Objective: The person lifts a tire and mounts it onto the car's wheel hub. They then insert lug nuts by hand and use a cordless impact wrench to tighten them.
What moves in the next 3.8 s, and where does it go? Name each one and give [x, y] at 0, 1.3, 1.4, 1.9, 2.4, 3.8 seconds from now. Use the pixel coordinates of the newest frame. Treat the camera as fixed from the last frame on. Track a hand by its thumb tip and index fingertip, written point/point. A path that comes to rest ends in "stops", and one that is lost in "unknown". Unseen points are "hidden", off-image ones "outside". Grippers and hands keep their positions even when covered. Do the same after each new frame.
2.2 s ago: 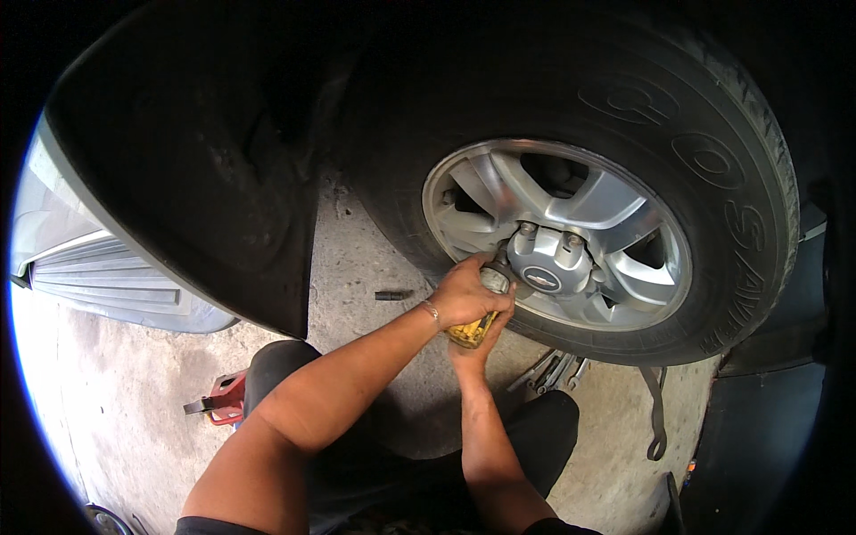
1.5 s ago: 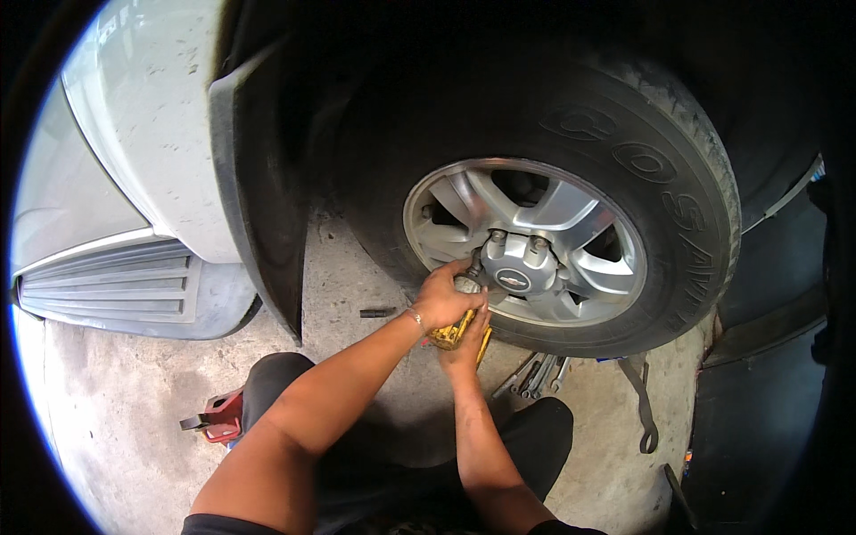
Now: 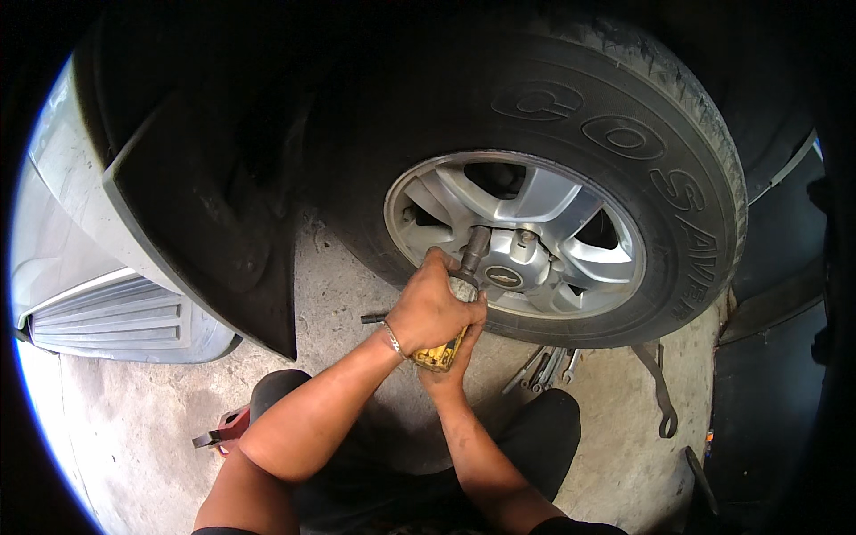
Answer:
yellow cordless impact wrench: [449, 325] [458, 302] [457, 302] [459, 301] [447, 331] [499, 303]
left hand: [480, 301]/[447, 265] [488, 297]/[463, 243] [488, 295]/[464, 241] [484, 288]/[468, 243] [477, 336]/[458, 276] [521, 318]/[498, 257]
right hand: [405, 338]/[480, 300] [417, 320]/[490, 276] [415, 321]/[489, 274] [425, 317]/[492, 271] [398, 351]/[475, 310] [453, 324]/[528, 285]

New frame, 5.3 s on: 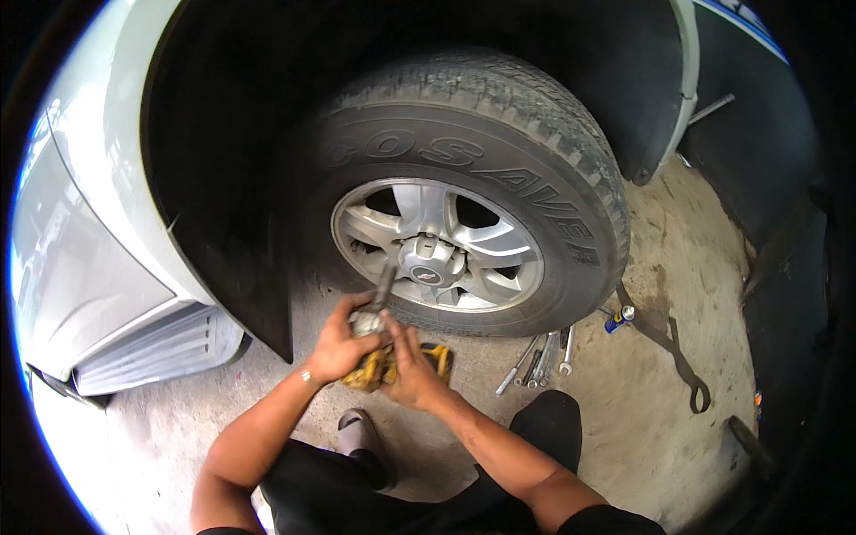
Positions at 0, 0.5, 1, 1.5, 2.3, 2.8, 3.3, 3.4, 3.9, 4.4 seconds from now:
yellow cordless impact wrench: [373, 345] [293, 426] stops
left hand: [380, 338]/[370, 300] [298, 434]/[288, 406] [282, 424]/[273, 403] [281, 425]/[271, 405] [286, 429]/[271, 406] [289, 430]/[270, 409] [284, 430]/[272, 406] [284, 430]/[271, 407] [282, 430]/[270, 406] [286, 423]/[269, 405]
right hand: [381, 379]/[386, 312] [392, 343]/[397, 338] [414, 327]/[420, 322] [424, 329]/[428, 321] [440, 320]/[442, 314] [439, 339]/[439, 330] [390, 354]/[396, 343] [400, 310]/[406, 304] [413, 319]/[418, 315] [494, 364]/[490, 340]

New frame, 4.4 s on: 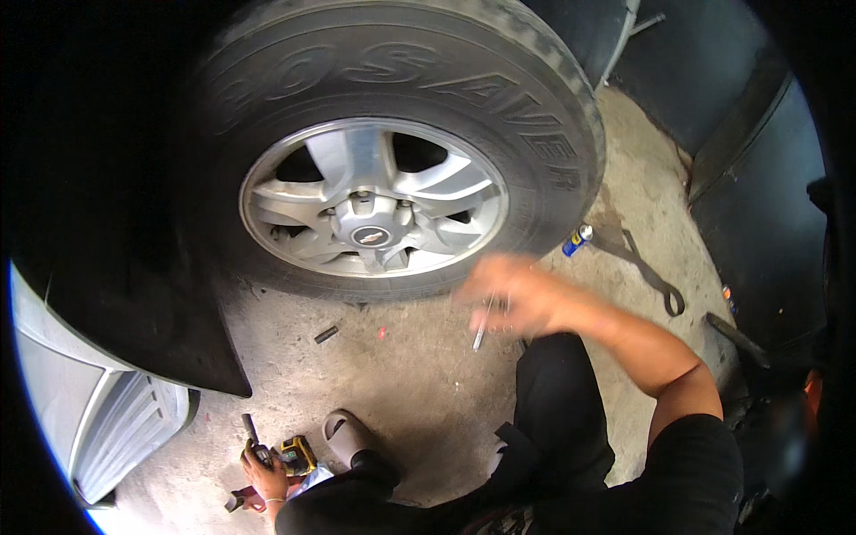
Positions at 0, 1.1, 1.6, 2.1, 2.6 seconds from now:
short black socket: [326, 334] [338, 340] [503, 345] [515, 350] [502, 346]
long black socket: [526, 351] [526, 351] [526, 351] [515, 351] [500, 348]
left hand: [272, 455]/[248, 442] [336, 355]/[334, 341] [472, 353]/[458, 340] [347, 390]/[339, 373] [395, 339]/[388, 314]
right hand: [483, 328]/[469, 300] [556, 131]/[588, 72] [569, 179]/[595, 138] [516, 371]/[523, 353] [497, 365]/[508, 348]

